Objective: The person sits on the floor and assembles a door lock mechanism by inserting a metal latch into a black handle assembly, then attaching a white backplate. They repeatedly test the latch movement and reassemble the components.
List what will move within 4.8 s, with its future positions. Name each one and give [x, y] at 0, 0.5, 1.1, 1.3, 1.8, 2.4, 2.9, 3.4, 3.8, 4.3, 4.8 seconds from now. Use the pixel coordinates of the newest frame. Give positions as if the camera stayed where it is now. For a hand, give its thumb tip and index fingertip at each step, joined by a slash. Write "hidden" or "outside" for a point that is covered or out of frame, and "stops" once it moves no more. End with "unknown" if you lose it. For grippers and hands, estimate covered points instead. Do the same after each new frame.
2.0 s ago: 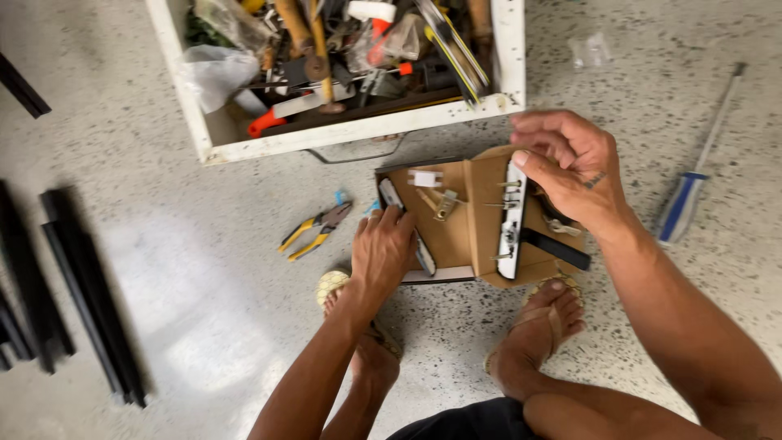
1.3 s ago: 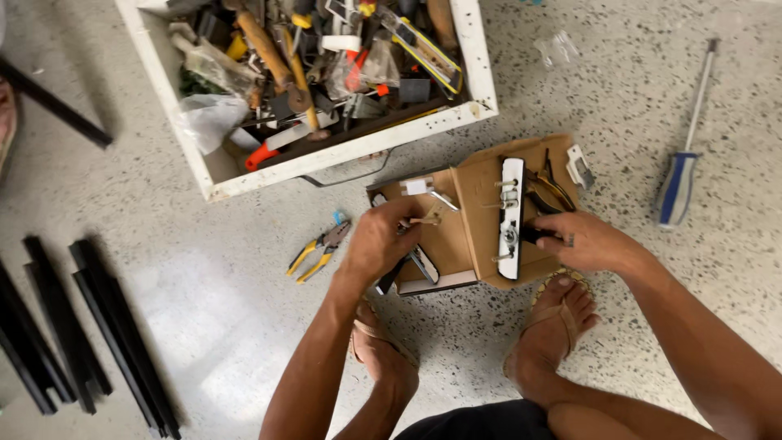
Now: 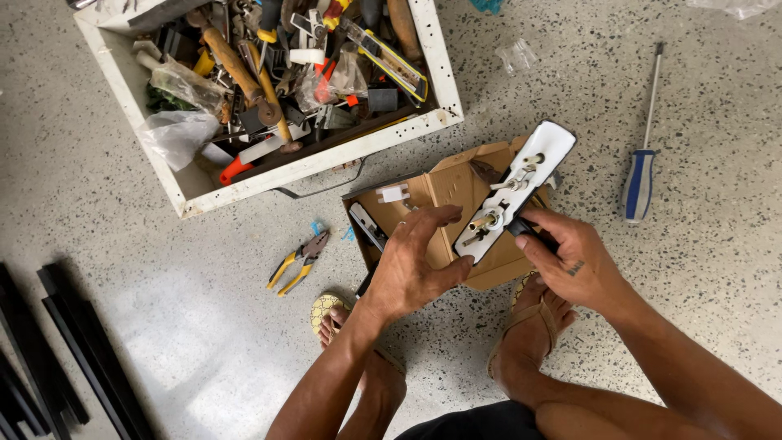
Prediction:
black door handle with white backplate: [514, 196] [532, 203] [567, 225] [569, 230] [566, 225] [556, 223] [559, 218] [549, 222] [542, 227] [535, 231] [544, 231]
metal door latch: [411, 211] [411, 211] [411, 211] [411, 211] [411, 211] [411, 211] [454, 225] [464, 228] [461, 228] [468, 230] [471, 231]
brass square spindle: [483, 222] [501, 231] [533, 249] [535, 250] [529, 247] [521, 245] [519, 236] [505, 239] [499, 244] [492, 246] [498, 248]
left hand: [468, 264]/[455, 211] [520, 254]/[493, 212] [509, 282]/[487, 246] [483, 289]/[480, 272] [473, 253]/[474, 232] [412, 212]/[406, 164] [462, 218]/[460, 194] [466, 215]/[474, 208] [465, 214]/[476, 210] [471, 217]/[480, 204] [466, 215]/[484, 197]
right hand: [519, 240]/[512, 224] [537, 256]/[531, 231] [546, 250]/[528, 220] [545, 258]/[529, 219] [539, 260]/[524, 217] [528, 259]/[513, 216] [520, 252]/[512, 208] [517, 255]/[513, 216] [513, 264]/[511, 222] stops

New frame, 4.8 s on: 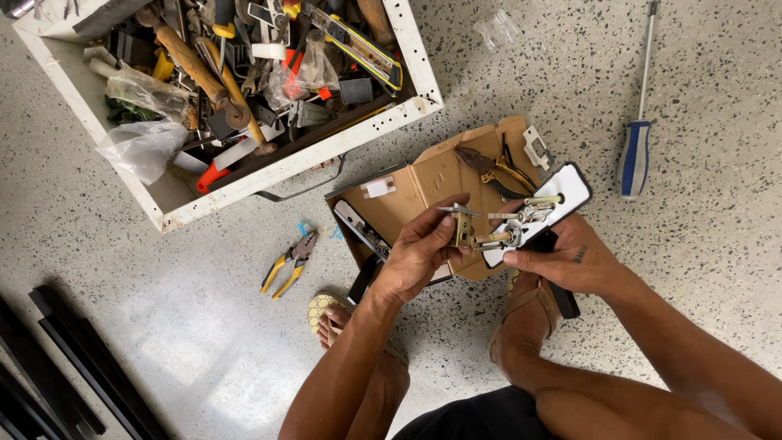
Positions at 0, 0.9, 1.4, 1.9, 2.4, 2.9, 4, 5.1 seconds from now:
black door handle with white backplate: [538, 219] [560, 228] [544, 236] [563, 233] [566, 229] [566, 235] [560, 260] [561, 222]
metal door latch: [462, 226] [459, 225] [468, 231] [464, 227] [469, 232] [463, 226] [476, 226] [490, 221]
brass square spindle: [492, 238] [495, 261] [498, 248] [509, 239] [505, 239] [499, 236] [503, 246] [479, 238]
left hand: [455, 211]/[473, 188] [493, 232]/[472, 196] [491, 223]/[480, 201] [459, 205]/[480, 191] [469, 216]/[483, 200] [455, 208]/[479, 194] [483, 227]/[480, 196] [489, 237]/[478, 207]
right hand: [505, 257]/[502, 215] [516, 255]/[521, 236] [501, 255]/[499, 226] [512, 243]/[511, 227] [512, 243]/[511, 230] [511, 245]/[513, 231] [503, 256]/[510, 239] [527, 258]/[523, 206]

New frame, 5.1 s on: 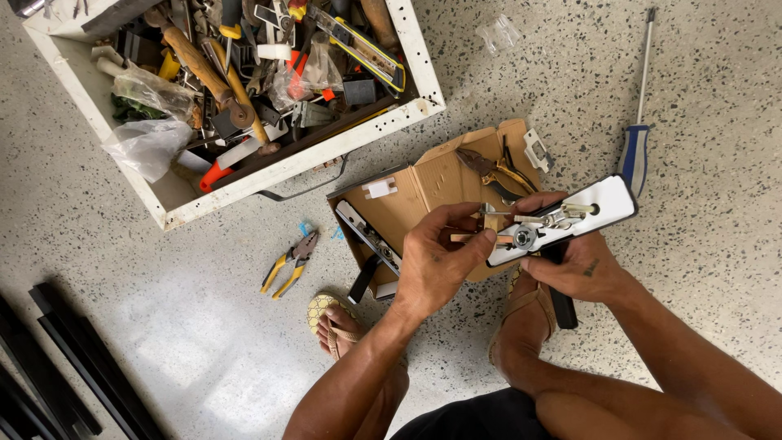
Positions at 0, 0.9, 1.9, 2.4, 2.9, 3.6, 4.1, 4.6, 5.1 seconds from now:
black door handle with white backplate: [561, 224] [537, 231] [555, 226] [565, 219] [545, 230] [543, 234] [544, 234] [510, 247] [505, 247]
black door handle with grey inner plate: [370, 240] [370, 240] [370, 240] [384, 243] [413, 234] [449, 253] [436, 247] [449, 249] [449, 246]
metal door latch: [490, 221] [498, 228] [510, 233] [520, 226] [508, 236] [503, 245] [503, 245] [489, 253] [488, 255]
brass square spindle: [479, 238] [480, 236] [494, 243] [505, 243] [491, 246] [484, 256] [487, 256] [469, 267] hidden
left hand: [490, 237]/[478, 207] [477, 244]/[479, 220] [485, 262]/[485, 231] [389, 245]/[380, 238] [432, 259]/[394, 223] [447, 276]/[452, 231] [440, 251]/[447, 203] [448, 258]/[448, 233] [451, 256]/[443, 235]
right hand: [527, 259]/[524, 207] [502, 262]/[521, 210] [508, 261]/[520, 208] [523, 253]/[531, 202] [507, 264]/[518, 211] [498, 270]/[503, 221] [502, 272]/[506, 220] [484, 282]/[483, 240] [483, 285]/[481, 243]

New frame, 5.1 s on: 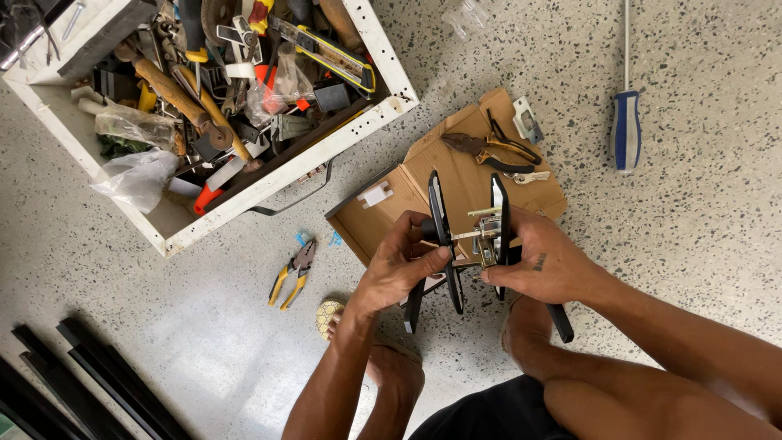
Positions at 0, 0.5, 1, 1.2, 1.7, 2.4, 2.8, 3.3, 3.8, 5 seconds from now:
black door handle with white backplate: [501, 236] [490, 243] [491, 242] [491, 243] [490, 247] [488, 246] [486, 247] [483, 246] [479, 252] [478, 251]
black door handle with grey inner plate: [444, 242] [438, 248] [441, 253] [441, 257] [442, 258] [445, 252] [445, 251] [445, 246] [445, 251] [451, 248]
metal door latch: [485, 246] [477, 247] [478, 248] [478, 249] [478, 252] [475, 252] [473, 251] [468, 250] [463, 253] [465, 260]
left hand: [447, 251]/[439, 230] [442, 263]/[432, 239] [444, 268]/[436, 245] [445, 270]/[438, 245] [445, 269]/[439, 248] [453, 262]/[440, 244] [451, 258]/[438, 242] [452, 254]/[439, 239] [454, 263]/[439, 242] [454, 242]/[445, 236]
right hand: [483, 277]/[477, 235] [478, 280]/[472, 235] [480, 282]/[477, 241] [482, 281]/[476, 239] [487, 286]/[480, 243] [481, 285]/[475, 244] [479, 284]/[471, 244] [469, 280]/[463, 244] [470, 285]/[467, 243] [468, 233]/[455, 229]

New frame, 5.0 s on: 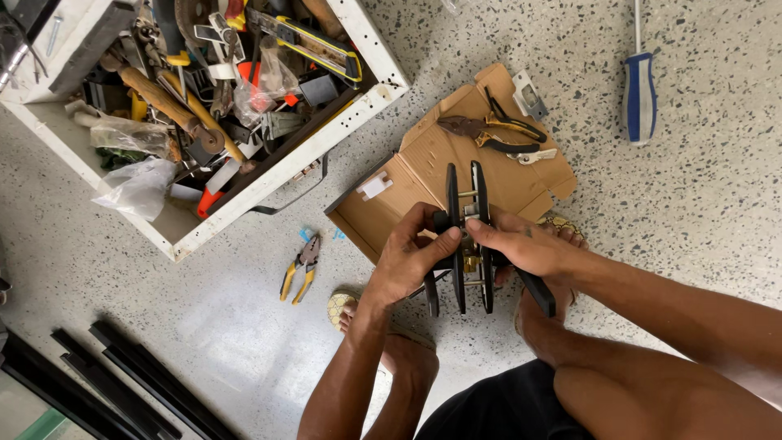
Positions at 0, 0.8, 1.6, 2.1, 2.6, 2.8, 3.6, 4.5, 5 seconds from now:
black door handle with white backplate: [484, 238] [466, 228] [496, 197] [511, 200] [533, 222] [544, 222] [568, 233] [597, 264] [604, 259]
black door handle with grey inner plate: [455, 238] [436, 230] [461, 194] [485, 180] [516, 190] [518, 197] [532, 208] [552, 243] [553, 238]
metal door latch: [470, 249] [453, 237] [476, 211] [485, 208] hidden hidden hidden hidden hidden
left hand: [457, 232]/[449, 225] [434, 236]/[427, 216] [426, 259]/[430, 185] [465, 254]/[404, 171] [472, 245]/[453, 199] [476, 247]/[467, 191] [477, 257]/[485, 197] [523, 298]/[507, 225] [529, 300]/[508, 225]
right hand: [471, 222]/[460, 216] [477, 239]/[457, 192] [500, 215]/[487, 163] [501, 219]/[512, 151] [506, 225]/[520, 210] [522, 233]/[524, 191] [544, 228]/[521, 171] [560, 227]/[542, 186] [572, 245]/[556, 218]

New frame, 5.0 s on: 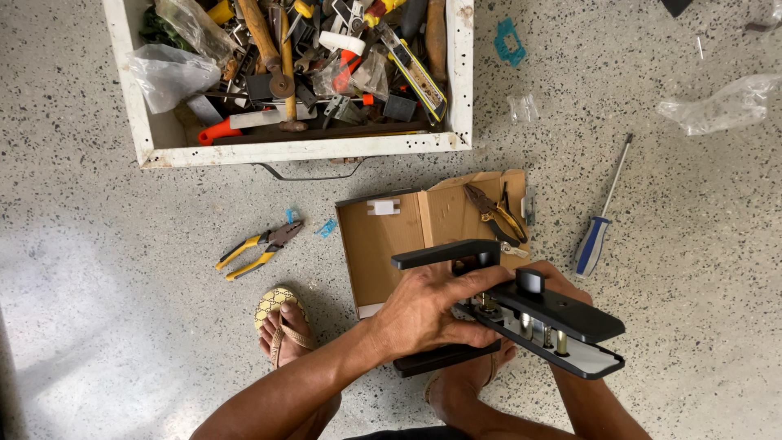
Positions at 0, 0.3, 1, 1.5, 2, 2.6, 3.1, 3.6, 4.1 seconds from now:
black door handle with white backplate: [545, 340] [542, 345] [559, 359] [563, 349] [555, 340] [553, 330] [549, 329] [551, 330] [541, 296]
black door handle with grey inner plate: [538, 299] [533, 303] [550, 316] [548, 302] [542, 295] [537, 286] [530, 283] [530, 286] [522, 254]
left hand: [495, 346]/[507, 276] [491, 351]/[504, 281] [500, 354]/[518, 281] [503, 342]/[511, 270] [501, 338]/[508, 265] [500, 330]/[503, 260] [495, 332]/[497, 257] [497, 324]/[497, 254] [497, 299]/[487, 232]
right hand: [526, 320]/[519, 295] [523, 311]/[517, 291] [530, 315]/[530, 283] [542, 286]/[532, 272] [532, 293]/[528, 259] [536, 298]/[517, 252] [521, 289]/[516, 248] [505, 337]/[527, 253] [471, 336]/[469, 297]

